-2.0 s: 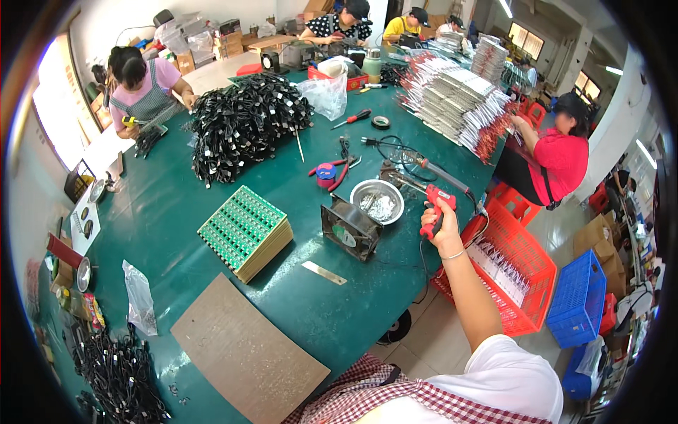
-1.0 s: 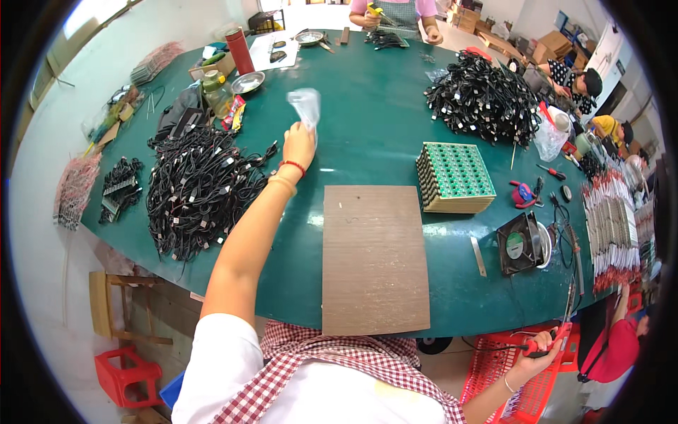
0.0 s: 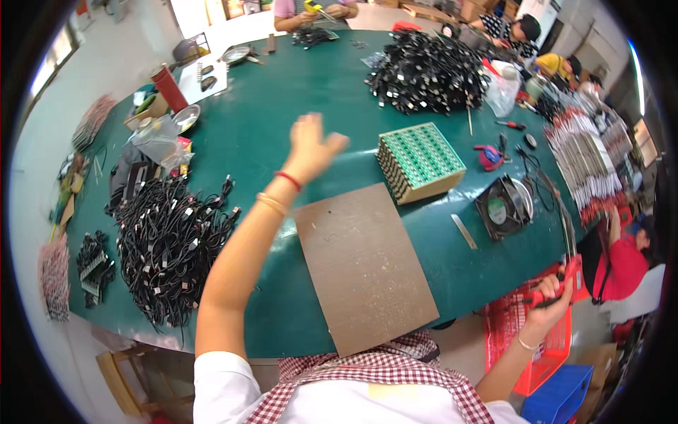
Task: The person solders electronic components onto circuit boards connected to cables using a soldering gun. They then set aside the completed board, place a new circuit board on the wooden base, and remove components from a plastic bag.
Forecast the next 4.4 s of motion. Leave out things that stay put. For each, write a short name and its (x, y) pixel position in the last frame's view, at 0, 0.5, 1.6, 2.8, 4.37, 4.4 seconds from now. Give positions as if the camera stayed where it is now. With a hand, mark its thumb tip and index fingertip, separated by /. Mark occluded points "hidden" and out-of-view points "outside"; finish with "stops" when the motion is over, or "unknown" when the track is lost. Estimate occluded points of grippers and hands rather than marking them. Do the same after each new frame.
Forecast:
red soldering gun: (570, 273) (571, 296) hidden (532, 278) (540, 270) (532, 264)
clear plastic bag of components: (161, 142) (161, 142) (161, 142) (161, 142) (161, 148) (143, 154)
green circuit board panel: (422, 155) (442, 139) (368, 308) stops
small loose metal components: (247, 276) (247, 276) (247, 276) (263, 266) (246, 285) (246, 285)
left hand: (338, 140)/(314, 114) (422, 173)/(433, 145) (257, 282)/(238, 259) (263, 265)/(253, 265) (137, 140)/(141, 145) (145, 140)/(146, 145)
right hand: (571, 280)/(564, 270) (568, 298)/(561, 285) unknown

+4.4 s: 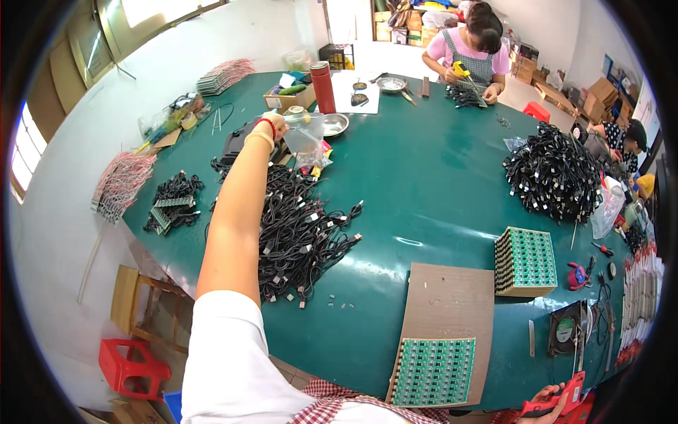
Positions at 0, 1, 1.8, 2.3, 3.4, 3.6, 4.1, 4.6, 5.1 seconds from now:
red soldering gun: (571, 392) (564, 401) (576, 383) (561, 326) (548, 332) (549, 333) (550, 334) stops
clear plastic bag of components: (305, 140) (338, 150) (412, 187) (491, 333) (498, 340) (491, 334) (492, 333) (500, 341) (500, 343)
left hand: (312, 130)/(312, 135) (326, 143)/(324, 146) (399, 167)/(394, 170) (488, 302)/(484, 305) (478, 290)/(481, 296) (479, 291)/(481, 297) (479, 293)/(481, 298) (481, 297)/(478, 298) (481, 299)/(478, 298)
right hand: (567, 402)/(573, 387) (559, 401)/(568, 384) (558, 388)/(563, 373) (532, 334)/(542, 321) (517, 340)/(526, 326) unknown

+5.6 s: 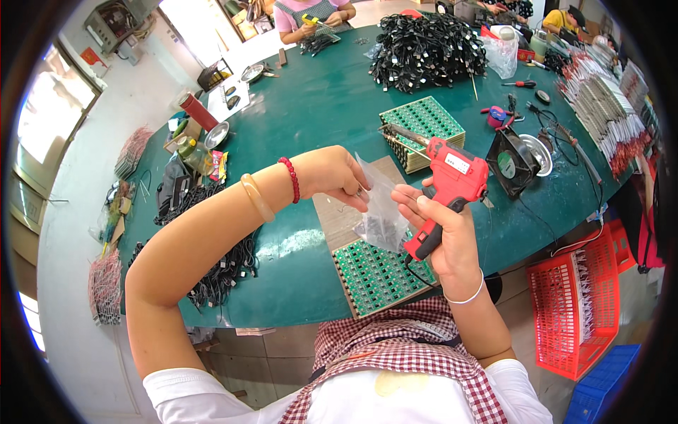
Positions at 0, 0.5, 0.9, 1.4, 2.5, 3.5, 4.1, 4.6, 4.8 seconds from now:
small loose metal components: hidden hidden hidden hidden (282, 255) (294, 243) (357, 196) hidden hidden
left hand: (359, 191)/(365, 193) (360, 194)/(364, 194) (362, 178)/(365, 183) (352, 166)/(354, 171) (285, 257)/(281, 253) (295, 247)/(294, 245) (366, 196)/(366, 191) (358, 188)/(356, 176) (367, 192)/(361, 182)

